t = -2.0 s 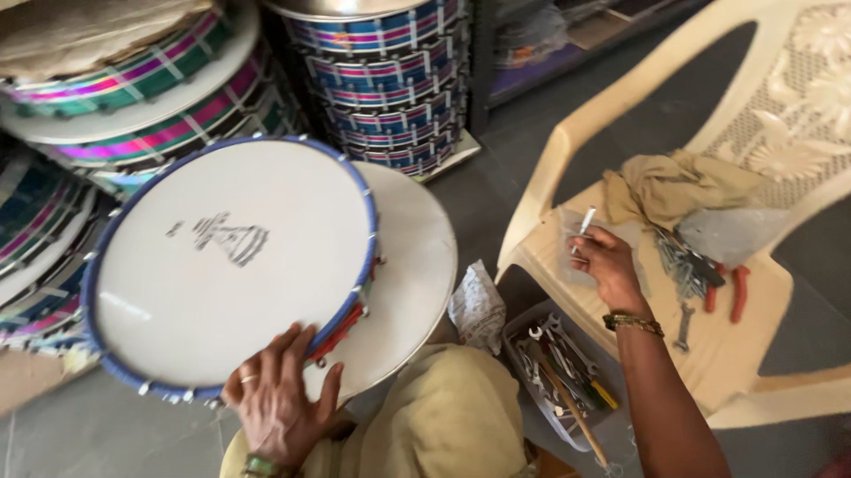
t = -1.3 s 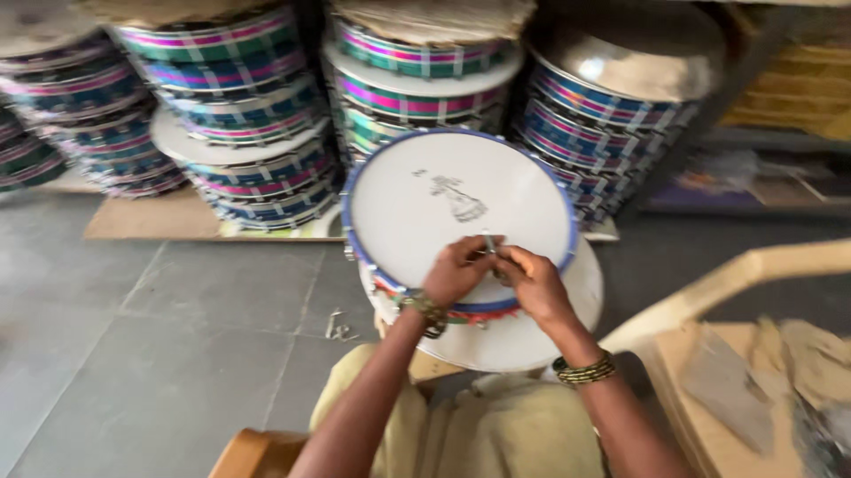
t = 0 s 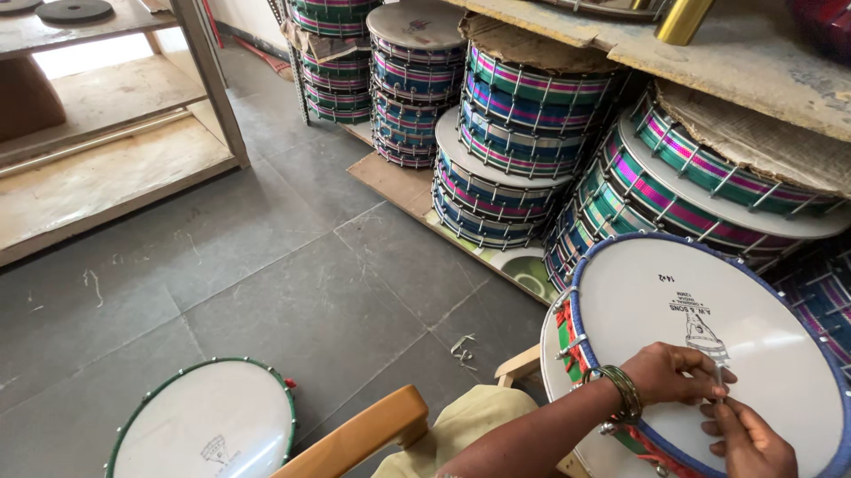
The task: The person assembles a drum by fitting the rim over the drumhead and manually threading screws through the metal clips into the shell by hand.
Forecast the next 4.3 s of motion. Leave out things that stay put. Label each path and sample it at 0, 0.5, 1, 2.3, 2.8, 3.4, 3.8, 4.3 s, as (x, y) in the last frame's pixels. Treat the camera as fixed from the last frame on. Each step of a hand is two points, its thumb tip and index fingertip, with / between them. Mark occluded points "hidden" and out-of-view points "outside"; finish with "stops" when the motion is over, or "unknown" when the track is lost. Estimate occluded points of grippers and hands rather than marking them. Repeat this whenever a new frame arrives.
metal hook clip with threaded screw: (719, 378) (724, 395) (730, 397) (724, 378) (725, 379) (723, 379) (724, 380) (723, 385)
left hand: (723, 392)/(721, 387) (729, 400)/(725, 390) (730, 391)/(723, 387) (730, 374)/(719, 370) (737, 379)/(724, 376) (735, 385)/(738, 381) (735, 383)/(737, 380) (739, 388)/(729, 384)
right hand: (719, 409)/(716, 401) (737, 437)/(756, 408) (763, 432)/(746, 420) (767, 437)/(777, 404) (733, 413)/(736, 402) (766, 432)/(748, 411) (758, 431)/(756, 405) (724, 415)/(726, 407)

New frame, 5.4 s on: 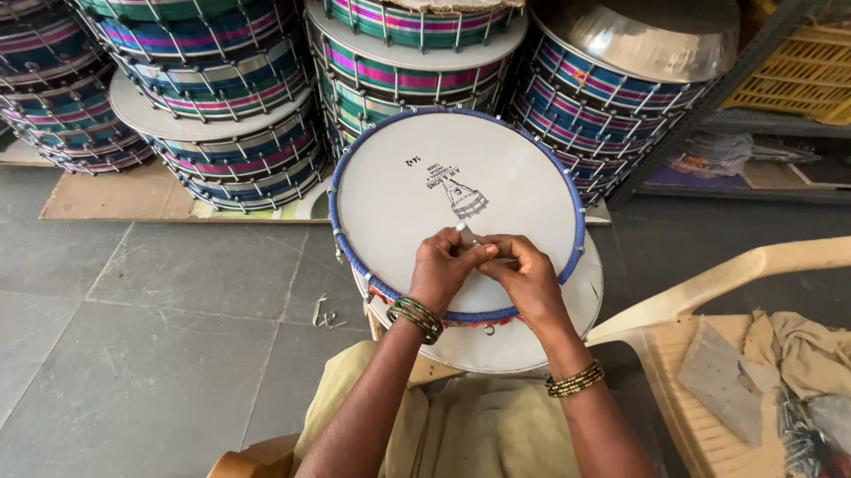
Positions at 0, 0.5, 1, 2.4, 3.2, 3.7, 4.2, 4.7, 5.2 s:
metal hook clip with threaded screw: (469, 236) (467, 237) (464, 231) (480, 225) (472, 230) (476, 235) (477, 234) (462, 231) (490, 229)
left hand: (492, 249)/(479, 254) (490, 245)/(475, 252) (486, 243)/(477, 251) (489, 243)/(489, 238) (484, 239)/(478, 237) (484, 240)/(475, 240) (485, 237)/(474, 238) (480, 231)/(462, 242) (489, 251)/(484, 249)
right hand: (483, 266)/(482, 243) (482, 265)/(488, 249) (490, 256)/(480, 241) (494, 257)/(491, 259) (485, 265)/(495, 234) (484, 262)/(484, 248) (480, 264)/(490, 246) (486, 262)/(498, 247) (490, 246)/(489, 244)

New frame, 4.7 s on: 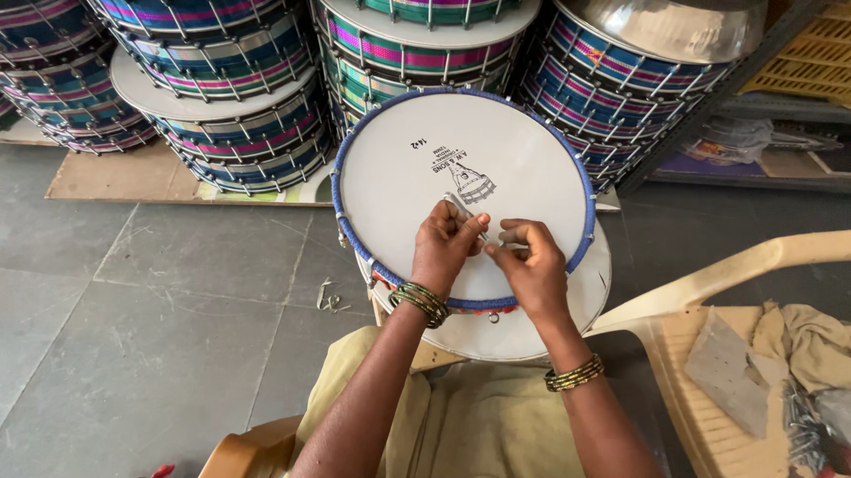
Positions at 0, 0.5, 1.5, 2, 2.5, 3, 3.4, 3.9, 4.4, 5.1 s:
blue-rimmed drum with white head: (463, 199) (463, 199) (451, 192) (449, 191) (448, 189) (444, 190) (444, 188) (450, 193) (455, 195) (455, 198)
metal hook clip with threaded screw: (467, 216) (495, 215) (501, 308) (488, 312) (477, 291) (482, 301) (485, 299) (483, 291) (500, 302) (491, 299)
left hand: (485, 216)/(466, 228) (494, 237)/(489, 235) (474, 307)/(482, 287) (483, 328)/(487, 300) (477, 302)/(467, 292) (476, 303)/(465, 293) (474, 301)/(465, 290) (482, 299)/(478, 290) (498, 309)/(497, 306) (493, 307)/(491, 299)
right hand: (491, 248)/(504, 233) (495, 232)/(495, 230) (507, 317)/(508, 306) (498, 321)/(495, 307) (498, 327)/(492, 336) (488, 318)/(481, 327) (493, 320)/(487, 325) (490, 326)/(487, 330) (492, 327)/(493, 333) (497, 321)/(489, 328)

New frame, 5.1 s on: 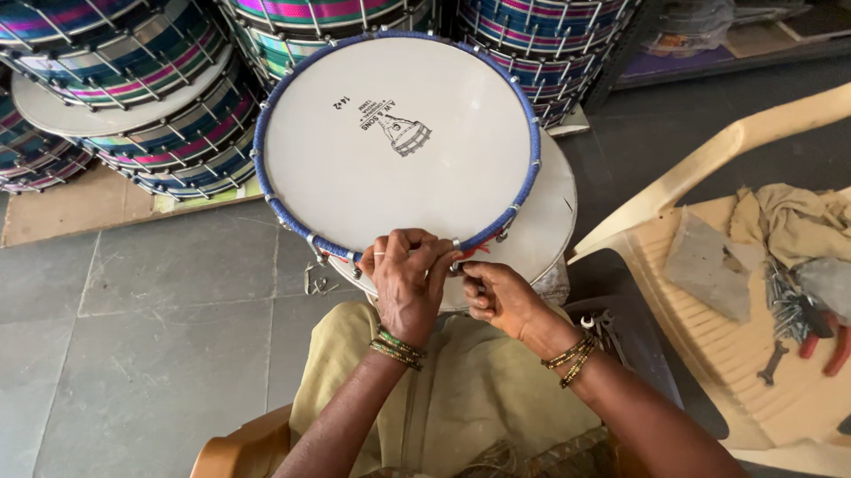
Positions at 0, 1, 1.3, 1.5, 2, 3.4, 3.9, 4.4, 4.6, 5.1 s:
blue-rimmed drum with white head: (396, 149) (399, 148) (391, 150) (386, 147) (382, 147) (389, 136) (388, 135) (384, 141) (382, 145) (373, 145)
left hand: (454, 256)/(449, 248) (453, 261)/(462, 237) (456, 257)/(458, 241) (453, 257)/(456, 244) (436, 272)/(451, 243) (437, 270)/(450, 235) (440, 267)/(451, 234) (442, 270)/(452, 241) (441, 271)/(451, 242) (432, 278)/(442, 242)
right hand: (470, 266)/(464, 276) (465, 266)/(463, 277) (469, 290)/(456, 281) (463, 274)/(458, 276) (465, 287)/(460, 280) (455, 278)/(443, 265) (464, 268)/(445, 267) (467, 278)/(449, 266) (465, 277)/(441, 267) (467, 269)/(445, 261)

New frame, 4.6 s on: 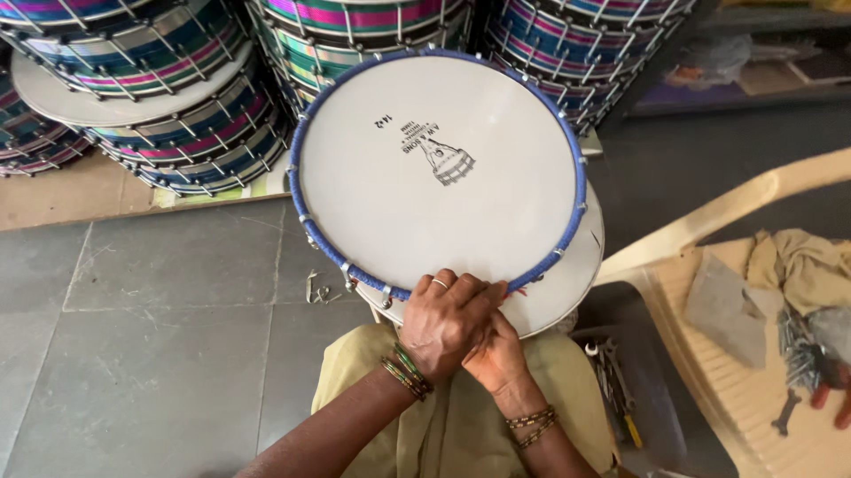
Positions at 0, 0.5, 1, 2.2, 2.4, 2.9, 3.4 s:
right hand: (493, 304)/(469, 293) (496, 296)/(473, 286) (497, 312)/(477, 309) (491, 298)/(484, 300) (497, 305)/(476, 296) (499, 301)/(474, 292) (503, 306)/(482, 298)

